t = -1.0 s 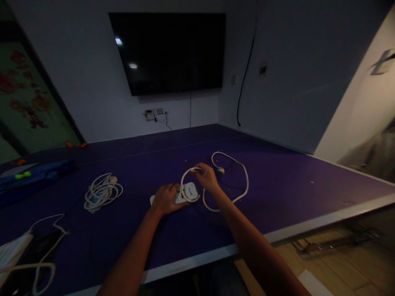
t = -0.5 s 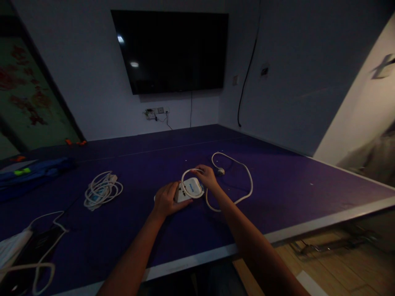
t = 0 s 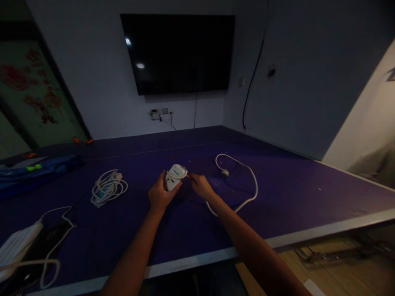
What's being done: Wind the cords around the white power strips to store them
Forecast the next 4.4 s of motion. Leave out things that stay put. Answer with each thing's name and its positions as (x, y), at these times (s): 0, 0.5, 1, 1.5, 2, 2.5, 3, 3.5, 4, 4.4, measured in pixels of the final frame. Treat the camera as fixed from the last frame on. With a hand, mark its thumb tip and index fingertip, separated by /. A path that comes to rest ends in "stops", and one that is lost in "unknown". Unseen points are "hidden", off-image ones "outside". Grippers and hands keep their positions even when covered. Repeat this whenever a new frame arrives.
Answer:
white power strip with cord: (171, 182) (166, 181) (152, 183) (154, 184) (168, 188) (175, 192) (177, 193) (182, 195) (182, 190) (169, 180)
left hand: (179, 184)/(164, 171) (175, 181)/(162, 169) (163, 179)/(150, 169) (166, 182)/(155, 171) (180, 194)/(175, 174) (188, 206)/(184, 183) (191, 208)/(187, 178) (194, 209)/(186, 180) (191, 200)/(180, 177) (177, 182)/(168, 175)
right hand: (189, 179)/(185, 180) (184, 184)/(181, 186) (185, 197)/(181, 194) (185, 190)/(178, 187) (188, 182)/(183, 178) (189, 179)/(183, 178) (188, 181)/(186, 182) (189, 181)/(188, 182) unknown

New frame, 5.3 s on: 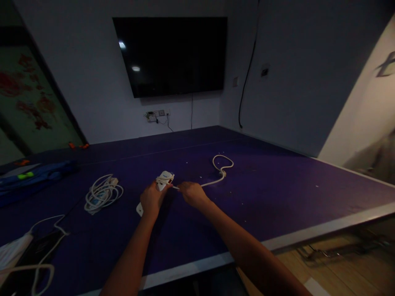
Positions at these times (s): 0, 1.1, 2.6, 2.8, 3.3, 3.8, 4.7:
white power strip with cord: (157, 189) (168, 195) (183, 201) (185, 201) (185, 200) (180, 195) (168, 185)
left hand: (169, 184)/(158, 185) (183, 200)/(170, 185) (197, 223)/(189, 189) (198, 223)/(190, 196) (198, 219)/(190, 196) (191, 208)/(178, 183) (177, 185)/(163, 171)
right hand: (179, 191)/(178, 192) (179, 190)/(182, 184) (186, 180)/(194, 190) (187, 176)/(193, 188) (186, 176)/(190, 190) (181, 182)/(179, 190) (183, 191)/(175, 188)

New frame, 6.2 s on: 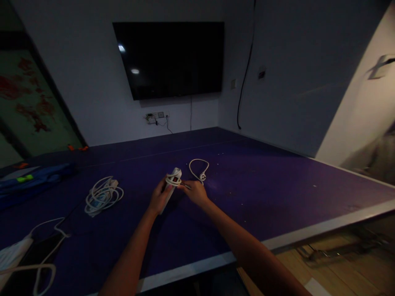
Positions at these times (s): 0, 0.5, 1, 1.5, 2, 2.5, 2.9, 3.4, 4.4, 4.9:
white power strip with cord: (169, 188) (165, 184) (163, 184) (165, 185) (165, 190) (165, 189) (162, 188) (177, 200) (180, 201) (180, 195)
left hand: (171, 184)/(172, 176) (167, 182)/(160, 173) (171, 184)/(158, 173) (171, 186)/(161, 172) (177, 198)/(167, 175) (174, 191)/(164, 177) (171, 190)/(161, 177) (189, 207)/(184, 191) (193, 221)/(189, 187) (189, 209)/(181, 182)
right hand: (178, 187)/(178, 186) (180, 192)/(181, 193) (180, 193)/(182, 191) (178, 189)/(179, 190) (178, 193)/(177, 185) (179, 194)/(180, 177) (186, 180)/(189, 184) (187, 181)/(191, 182) (186, 188)/(188, 189) (183, 189)/(184, 189)

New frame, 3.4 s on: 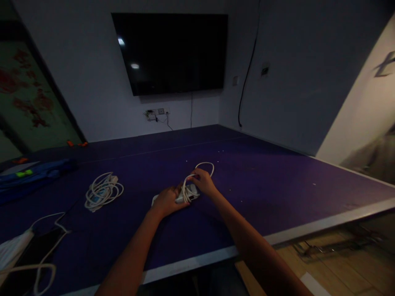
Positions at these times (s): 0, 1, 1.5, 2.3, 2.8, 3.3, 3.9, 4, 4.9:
white power strip with cord: (177, 197) (180, 198) (180, 192) (162, 180) (161, 180) (167, 183) (166, 186) (165, 185) (162, 187)
left hand: (188, 204)/(184, 188) (193, 218)/(189, 184) (189, 206)/(181, 179) (170, 181)/(159, 172) (170, 180)/(158, 175) (172, 182)/(162, 174) (177, 188)/(163, 176) (175, 187)/(161, 176) (168, 190)/(161, 176)
right hand: (187, 178)/(190, 179) (186, 184)/(187, 186) (183, 186)/(183, 186) (180, 188)/(180, 190) (177, 188)/(178, 189) (177, 189)/(178, 186) (177, 190)/(178, 187) (179, 193)/(176, 182) (217, 170)/(210, 168)

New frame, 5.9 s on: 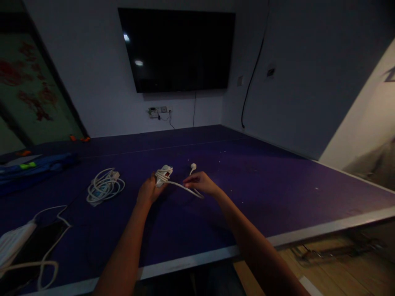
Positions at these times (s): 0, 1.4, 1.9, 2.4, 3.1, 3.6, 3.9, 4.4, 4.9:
white power strip with cord: (159, 181) (180, 196) (182, 196) (183, 196) (185, 195) (180, 185) (169, 180) (162, 178) (167, 180)
left hand: (167, 183)/(156, 174) (191, 211)/(184, 192) (194, 214)/(188, 179) (192, 214)/(189, 182) (195, 212)/(187, 179) (188, 196)/(173, 170) (177, 183)/(167, 170) (172, 178)/(159, 173) (172, 179)/(162, 172)

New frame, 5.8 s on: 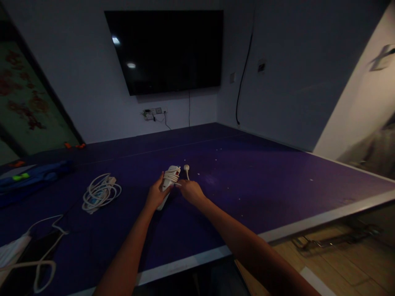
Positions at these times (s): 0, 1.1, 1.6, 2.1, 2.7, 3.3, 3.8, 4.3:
white power strip with cord: (168, 184) (167, 185) (174, 192) (181, 199) (189, 199) (187, 197) (185, 192) (175, 182)
left hand: (172, 185)/(163, 172) (171, 191)/(166, 175) (173, 198)/(178, 176) (180, 209)/(187, 182) (188, 209)/(191, 200) (187, 207)/(189, 198) (182, 203)/(181, 195) (176, 192)/(169, 186)
right hand: (177, 187)/(178, 186) (181, 183)/(179, 181) (179, 185)/(178, 183) (183, 187)/(182, 184) (188, 186)/(188, 183) (187, 180)/(188, 181) (183, 179)/(181, 184) unknown

